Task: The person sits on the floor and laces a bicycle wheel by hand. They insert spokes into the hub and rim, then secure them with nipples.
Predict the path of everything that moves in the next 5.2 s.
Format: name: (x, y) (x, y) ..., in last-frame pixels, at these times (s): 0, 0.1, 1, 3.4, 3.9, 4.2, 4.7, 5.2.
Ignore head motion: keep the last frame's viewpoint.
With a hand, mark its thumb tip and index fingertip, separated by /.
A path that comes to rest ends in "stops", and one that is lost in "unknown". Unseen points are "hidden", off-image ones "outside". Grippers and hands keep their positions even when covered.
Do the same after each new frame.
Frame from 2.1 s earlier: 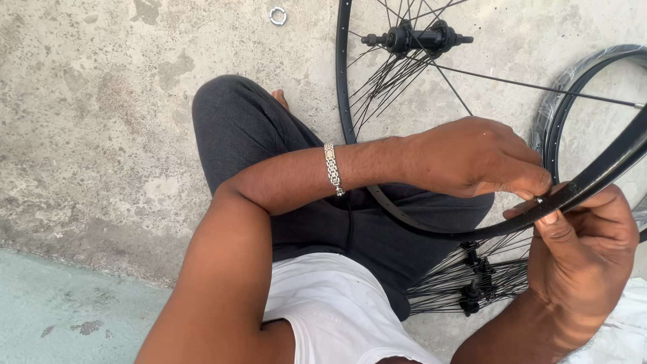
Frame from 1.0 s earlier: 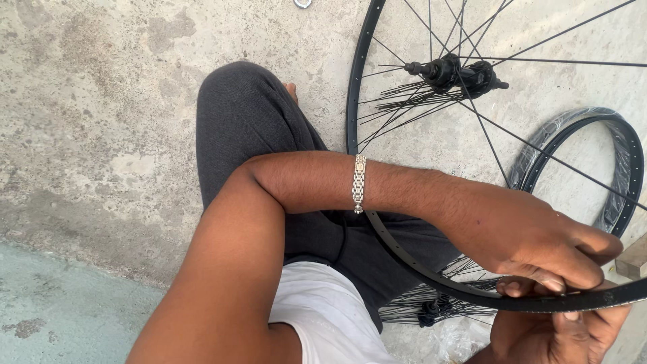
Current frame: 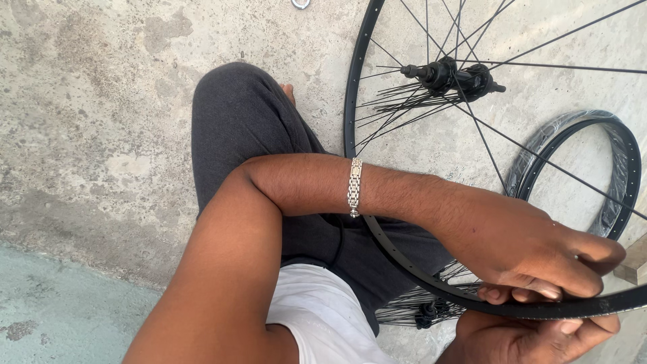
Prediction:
black bicycle wheel with hub and spokes: (457, 79) (455, 80) (456, 79) (451, 94) (454, 80) (446, 79) (455, 86) (454, 100)
small silver spoke nipple: hidden (556, 298) hidden (570, 326) (573, 314) (560, 304) (559, 307) (556, 327)
left hand: (553, 307)/(569, 305) (547, 308)/(585, 306) (550, 311)/(552, 304) unknown
right hand: (579, 321)/(551, 280) (584, 322)/(556, 279) (587, 326)/(578, 281) (576, 296)/(531, 305) (597, 311)/(570, 286) (594, 311)/(552, 292) (584, 336)/(572, 318) (597, 358)/(585, 331)

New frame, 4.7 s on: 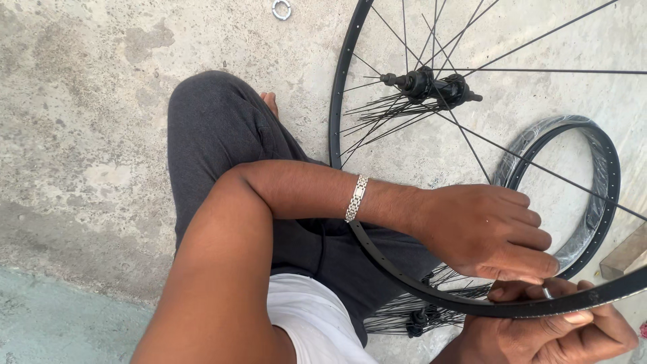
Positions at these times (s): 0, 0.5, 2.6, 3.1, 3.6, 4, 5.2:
black bicycle wheel with hub and spokes: (435, 88) (434, 101) (413, 114) (411, 110) (413, 103) (411, 104) (442, 105)
small silver spoke nipple: (547, 293) (546, 314) (533, 343) (535, 335) (523, 319) (514, 310) (505, 264)
left hand: (528, 283)/(546, 269) (531, 315)/(563, 314) unknown
right hand: (573, 318)/(561, 303) (588, 342)/(576, 318) (559, 312)/(546, 324) (559, 314)/(526, 313) (560, 300)/(517, 302) (551, 306)/(515, 313) (544, 288)/(536, 269)

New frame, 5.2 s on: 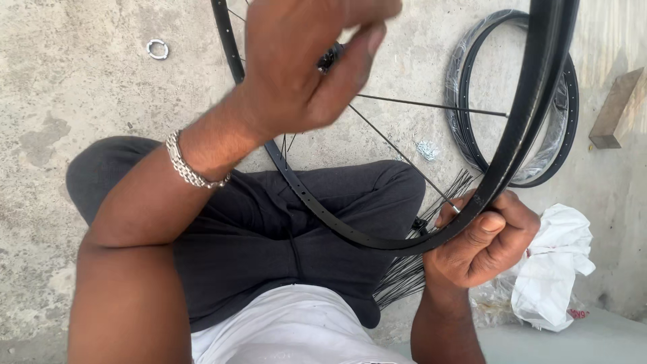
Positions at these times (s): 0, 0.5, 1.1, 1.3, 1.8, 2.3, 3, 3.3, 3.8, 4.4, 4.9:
black bicycle wheel with hub and spokes: (339, 61) (332, 51) (331, 45) (331, 47) (328, 48) (322, 56) (326, 52) (325, 57) (327, 60) (323, 57) (372, 63)
small silver spoke nipple: (456, 209) (451, 201) hidden hidden hidden hidden hidden hidden (469, 217) hidden hidden
right hand: (496, 225)/(491, 203) (494, 214)/(485, 193) (447, 210)/(468, 213) (447, 212)/(469, 213) (445, 217)/(471, 223) (462, 223)/(483, 223) (469, 225)/(486, 217) (463, 228)/(486, 225) (458, 234)/(512, 225) (448, 246)/(464, 224) (380, 252)/(351, 233)

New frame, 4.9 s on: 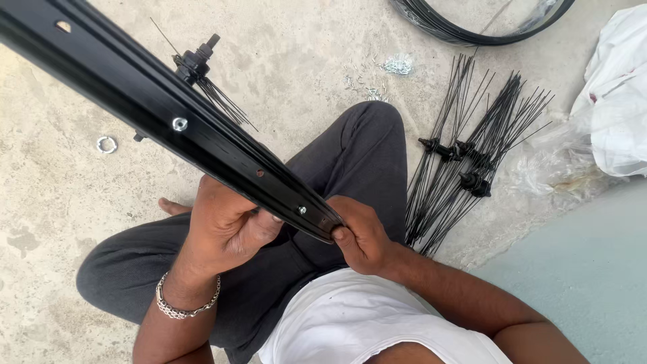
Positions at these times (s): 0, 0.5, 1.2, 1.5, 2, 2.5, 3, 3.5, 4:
black bicycle wheel with hub and spokes: (182, 86) (185, 75) (164, 102) (183, 92) (207, 75) (202, 93) (187, 81) stops
left hand: (299, 204)/(300, 198) outside outside/(256, 332) (250, 207)/(243, 196) (246, 127)/(243, 149) (251, 150)/(272, 164) (190, 121)/(185, 114) (198, 122)/(185, 110) (206, 130)/(197, 123)
right hand: (340, 231)/(321, 220) (361, 188)/(331, 185) (384, 170)/(353, 179) (378, 182)/(346, 184) (382, 194)/(337, 186) (321, 226)/(311, 214) (291, 259)/(282, 241) (294, 256)/(286, 240) (296, 255)/(287, 238)

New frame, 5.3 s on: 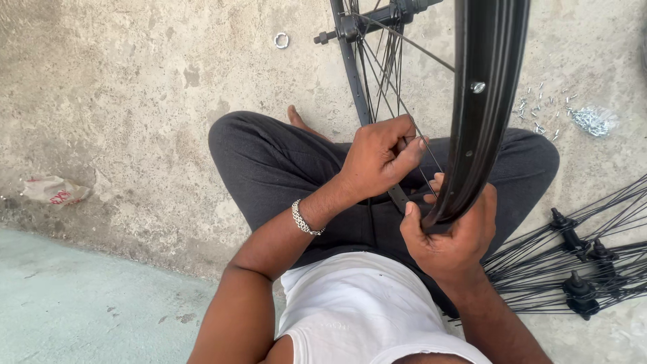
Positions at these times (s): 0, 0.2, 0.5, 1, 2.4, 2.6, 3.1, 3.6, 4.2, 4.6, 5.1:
black bicycle wheel with hub and spokes: (376, 20) (360, 24) (339, 26) (371, 19) outside outside (377, 32) (379, 44) (376, 54) (379, 54) (384, 60)
small silver spoke nipple: hidden hidden hidden hidden (509, 127) (513, 129) (530, 140) (577, 170) (499, 165) (500, 164) hidden
left hand: (417, 143)/(399, 151) (414, 132)/(400, 143) (424, 144)/(430, 148) (416, 155)/(437, 152) (416, 106)/(422, 125) (449, 112)/(468, 120) (460, 114)/(483, 124) (466, 127)/(488, 132) (470, 140)/(484, 136) (477, 141)/(491, 137) (484, 136)/(521, 140)
right hand: (408, 206)/(437, 178) (406, 203)/(425, 186) (426, 193)/(431, 197) (413, 187)/(420, 177) (515, 125)/(518, 122) (560, 129)/(558, 128) (586, 180)/(591, 177) (589, 179)/(586, 162) (502, 176)/(523, 158) (508, 178)/(525, 158) (517, 182)/(530, 158)

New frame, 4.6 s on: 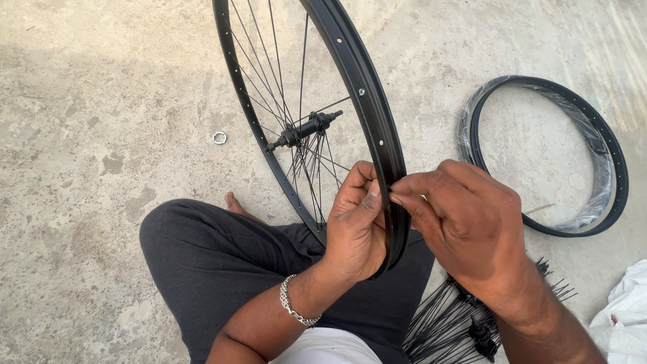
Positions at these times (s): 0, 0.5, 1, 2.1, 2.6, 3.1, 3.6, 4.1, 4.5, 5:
small silver spoke nipple: (390, 191) hidden hidden (381, 192) (380, 187) (379, 185) (378, 186) (376, 182) (392, 168) (397, 165)
left hand: (375, 183)/(383, 180) (378, 177)/(399, 178) (365, 175)/(384, 168) (354, 169)/(395, 189) (358, 164)/(393, 186) (354, 165)/(390, 184) (353, 166)/(388, 185) (354, 162)/(388, 185) (393, 245)/(384, 207) (374, 219)/(373, 205)
right hand: (397, 200)/(402, 184) (403, 202)/(404, 183) (394, 201)/(395, 180) (415, 233)/(418, 242) (384, 350)/(376, 353) (375, 350)/(371, 350) (378, 345)/(375, 346) (380, 329)/(371, 326) (432, 238)/(423, 229) (417, 199)/(403, 195)

